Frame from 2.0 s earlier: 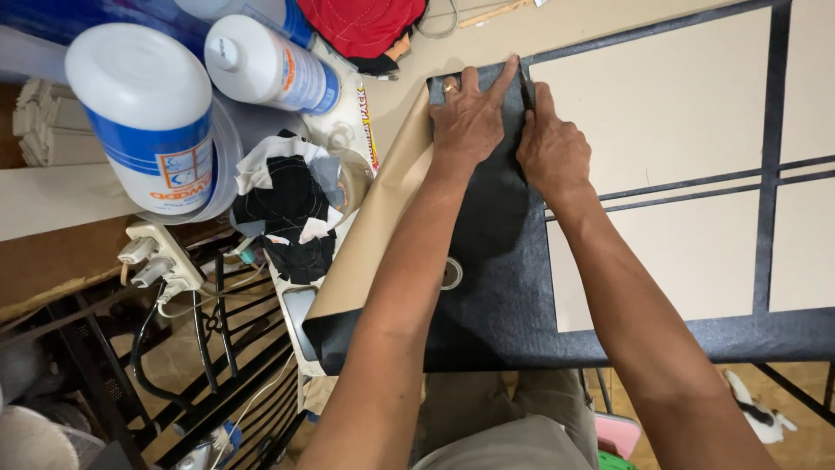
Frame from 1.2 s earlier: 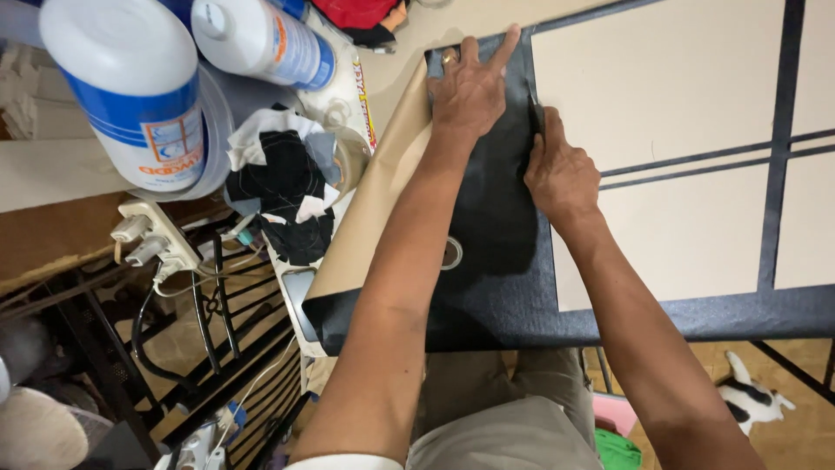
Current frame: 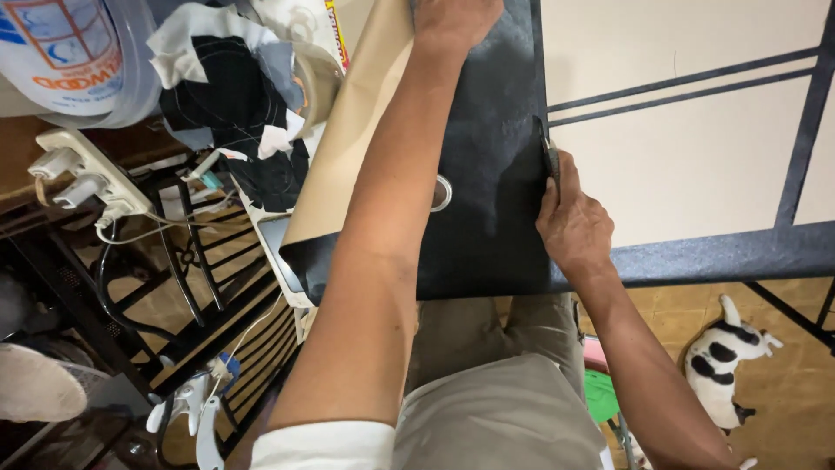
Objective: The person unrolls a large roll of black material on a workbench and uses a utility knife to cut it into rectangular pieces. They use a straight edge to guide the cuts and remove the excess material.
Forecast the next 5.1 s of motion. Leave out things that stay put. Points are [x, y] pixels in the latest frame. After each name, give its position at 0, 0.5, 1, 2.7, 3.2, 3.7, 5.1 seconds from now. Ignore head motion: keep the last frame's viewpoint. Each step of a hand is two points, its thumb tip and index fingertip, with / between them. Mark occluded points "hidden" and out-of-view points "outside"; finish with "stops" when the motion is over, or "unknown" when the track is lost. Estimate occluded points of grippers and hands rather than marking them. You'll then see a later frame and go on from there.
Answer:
grey utility knife: [549, 154] [549, 189] [547, 213] [548, 287] [549, 293] [584, 276] [565, 293]
right hand: [549, 185]/[559, 154] [550, 220]/[558, 191] [544, 237]/[554, 207] [547, 311]/[558, 286] [550, 320]/[561, 293] [603, 294]/[587, 272] [572, 314]/[574, 284]

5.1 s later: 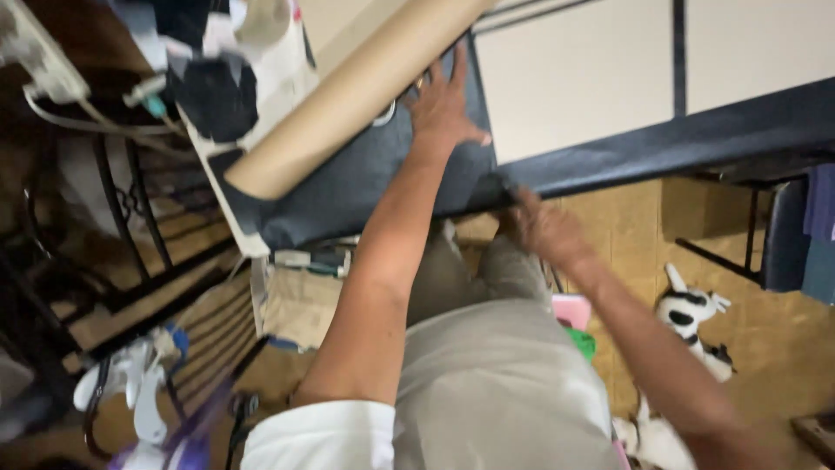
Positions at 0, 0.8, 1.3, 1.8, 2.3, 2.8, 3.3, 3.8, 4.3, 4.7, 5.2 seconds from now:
grey utility knife: [514, 196] [537, 165] [534, 159] [565, 152] [614, 140] [663, 128] [720, 113] [770, 102] [828, 86] outside outside
left hand: [487, 136]/[460, 43] [515, 185]/[444, 148] [516, 183]/[445, 148] [519, 183]/[447, 148] [511, 183]/[447, 153] [511, 184]/[448, 163] [515, 182]/[451, 162] [511, 181]/[454, 162] [512, 182]/[453, 154] [514, 181]/[452, 153] [521, 181]/[451, 150]
right hand: [522, 214]/[521, 187] [579, 176]/[552, 165] [547, 164]/[541, 149] [579, 154]/[585, 145] [629, 143]/[639, 132] [676, 131]/[679, 120] [736, 118]/[734, 105] [812, 109]/[797, 102] outside/[828, 83] outside outside

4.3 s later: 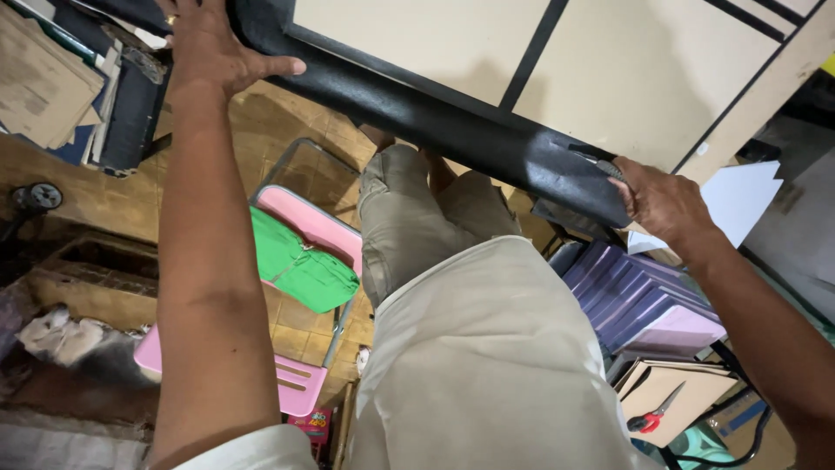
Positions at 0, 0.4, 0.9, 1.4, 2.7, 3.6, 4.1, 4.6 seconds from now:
grey utility knife: [611, 170] [638, 181] [676, 200] [807, 215] [674, 13] stops
black sheet with tan backing: [264, 26] [264, 26] [264, 26] [264, 26] outside outside outside outside
left hand: [297, 63]/outside [296, 61]/outside [300, 65]/outside [299, 71]/outside outside outside outside outside
right hand: [610, 183]/[615, 169] [644, 193]/[640, 187] [684, 211]/[681, 190] [793, 224]/[807, 215] [384, 31]/outside [371, 30]/outside [276, 36]/outside [297, 42]/outside

